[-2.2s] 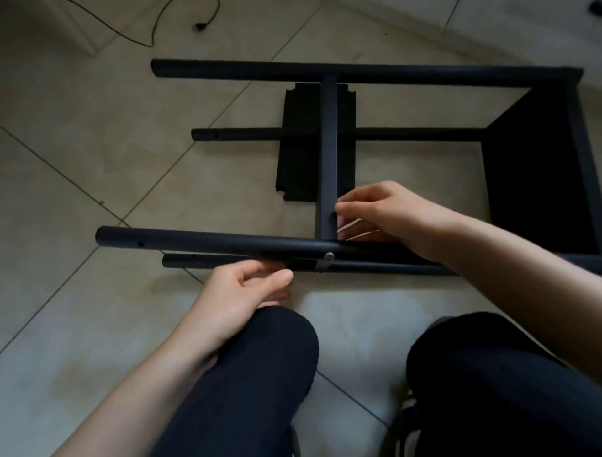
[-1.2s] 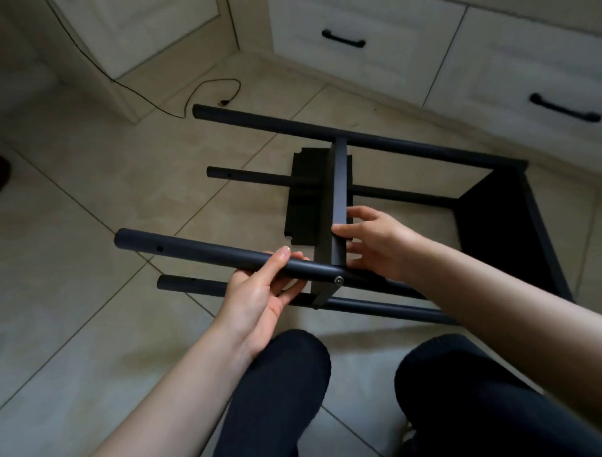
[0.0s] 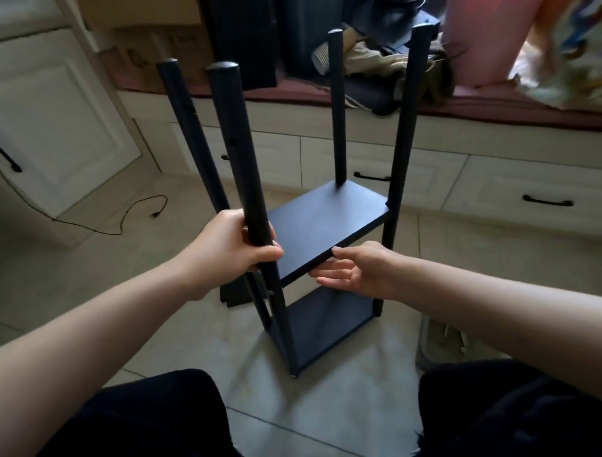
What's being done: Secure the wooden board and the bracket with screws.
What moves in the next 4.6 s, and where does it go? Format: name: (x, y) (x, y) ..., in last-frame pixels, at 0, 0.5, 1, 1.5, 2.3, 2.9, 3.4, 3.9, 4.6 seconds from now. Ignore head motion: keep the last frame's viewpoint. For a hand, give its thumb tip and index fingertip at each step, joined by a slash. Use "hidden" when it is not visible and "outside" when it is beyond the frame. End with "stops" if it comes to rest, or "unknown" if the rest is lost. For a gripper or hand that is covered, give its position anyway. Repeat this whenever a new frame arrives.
black shelf rack with four poles: (318, 226) (319, 233) (325, 231) (358, 218) (363, 221) (362, 219) (357, 219) (362, 220) (352, 221)
left hand: (279, 252)/(272, 243) (265, 272)/(264, 258) (270, 265)/(270, 248) (292, 222)/(287, 202) (279, 220)/(273, 228) (394, 267)/(412, 228) (393, 261)/(414, 223) (430, 284)/(411, 222) (429, 272)/(405, 227)
right hand: (329, 253)/(319, 259) (386, 228)/(394, 241) (400, 204)/(402, 200) (438, 210)/(440, 206) (440, 230)/(438, 214) (446, 220)/(444, 207) (441, 223)/(438, 209) (441, 224)/(442, 216) (472, 272)/(464, 275)

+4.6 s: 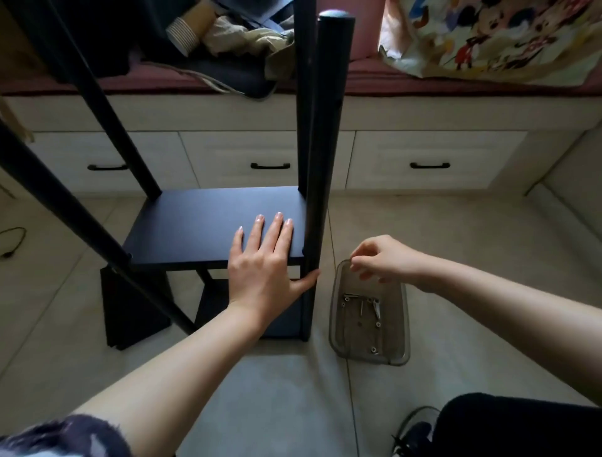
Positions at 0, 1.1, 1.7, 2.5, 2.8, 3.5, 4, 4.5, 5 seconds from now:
silver screw: hidden hidden (345, 284) (320, 277) (319, 272) (317, 266) stops
left hand: (312, 267)/(281, 223) (309, 265)/(278, 229) (314, 267)/(284, 225) (291, 276)/(285, 273) (300, 250)/(302, 262) (302, 248)/(313, 257) stops
right hand: (353, 258)/(349, 261) (366, 301)/(364, 298) (352, 288)/(347, 292) (326, 270)/(323, 275) (318, 277)/(319, 281) (316, 266)/(325, 269) (324, 272)/(323, 265) stops

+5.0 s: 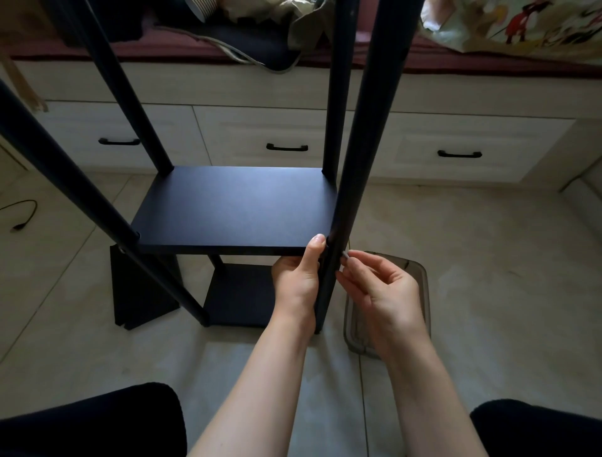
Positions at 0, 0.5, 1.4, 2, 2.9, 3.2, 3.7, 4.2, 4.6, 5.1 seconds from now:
left hand: (324, 236)/(334, 246) (323, 237)/(335, 246) (323, 236)/(334, 248) (324, 235)/(333, 245) (323, 234)/(334, 242) (323, 235)/(334, 242) (323, 236)/(335, 244) (322, 235)/(333, 242) (324, 249)/(329, 262) (344, 252)/(322, 226)
right hand: (351, 259)/(347, 254) (344, 257)/(345, 251) (344, 257)/(346, 257) (345, 255)/(347, 254) (343, 251)/(345, 249) (344, 249)/(343, 251) (346, 248)/(348, 248) (345, 248)/(345, 248) (356, 244)/(344, 250) (382, 235)/(348, 252)

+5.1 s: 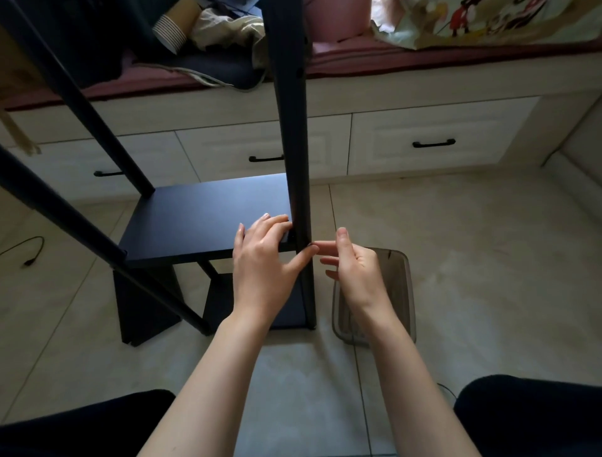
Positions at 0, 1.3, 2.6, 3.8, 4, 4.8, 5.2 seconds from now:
black shelf rack with four poles: (209, 221) (209, 223) (210, 223) (214, 218) (210, 217) (127, 217) (91, 219)
small metal nut: hidden hidden hidden (340, 272) (332, 254) (244, 233) (199, 225)
left hand: (311, 247)/(291, 226) (305, 239)/(289, 232) (304, 236)/(287, 235) (313, 232)/(295, 213) (310, 233)/(302, 214) (200, 205)/(189, 193) (138, 200)/(128, 184)
right hand: (341, 227)/(313, 246) (373, 324)/(373, 321) (383, 313)/(383, 299) (340, 273)/(339, 276) (333, 250)/(330, 254) (241, 228)/(245, 233) (198, 223)/(201, 226)

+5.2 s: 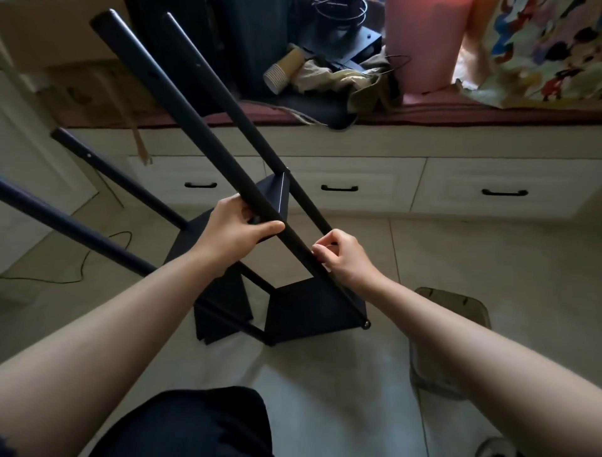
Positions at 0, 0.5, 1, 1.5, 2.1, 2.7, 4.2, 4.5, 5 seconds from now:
black shelf rack with four poles: (230, 231) (227, 230) (218, 231) (219, 224) (217, 272) (214, 311) (215, 316) (214, 314) (213, 307)
silver screw: hidden hidden hidden hidden (223, 277) (220, 315) hidden hidden hidden
small metal nut: (314, 247) (306, 238) (295, 228) (276, 218) (260, 244) (256, 275) (245, 301) hidden hidden
left hand: (285, 223)/(275, 208) (274, 215)/(263, 199) (260, 214)/(249, 199) (239, 214)/(233, 197) (217, 279)/(211, 266) (211, 321)/(209, 310) (213, 334)/(205, 310) stops
right hand: (313, 245)/(315, 248) (305, 235)/(307, 240) (294, 226)/(297, 229) (276, 217)/(279, 219) (258, 243)/(263, 243) (255, 273)/(261, 272) (243, 299)/(252, 294) (228, 272)/(234, 268) (207, 268)/(213, 267)

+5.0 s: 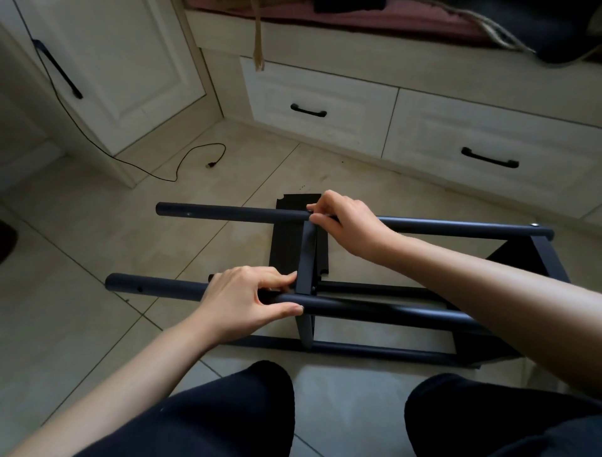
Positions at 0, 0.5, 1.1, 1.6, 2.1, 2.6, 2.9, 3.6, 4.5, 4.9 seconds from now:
left hand: (303, 306)/(300, 271) (302, 315)/(313, 269) (304, 311)/(314, 270) (304, 313)/(312, 271) stops
right hand: (312, 216)/(318, 217) (310, 221)/(319, 221) (324, 275)/(320, 275) (304, 295)/(302, 301) (306, 293)/(304, 299) (304, 298)/(309, 307) (303, 295)/(304, 306) stops

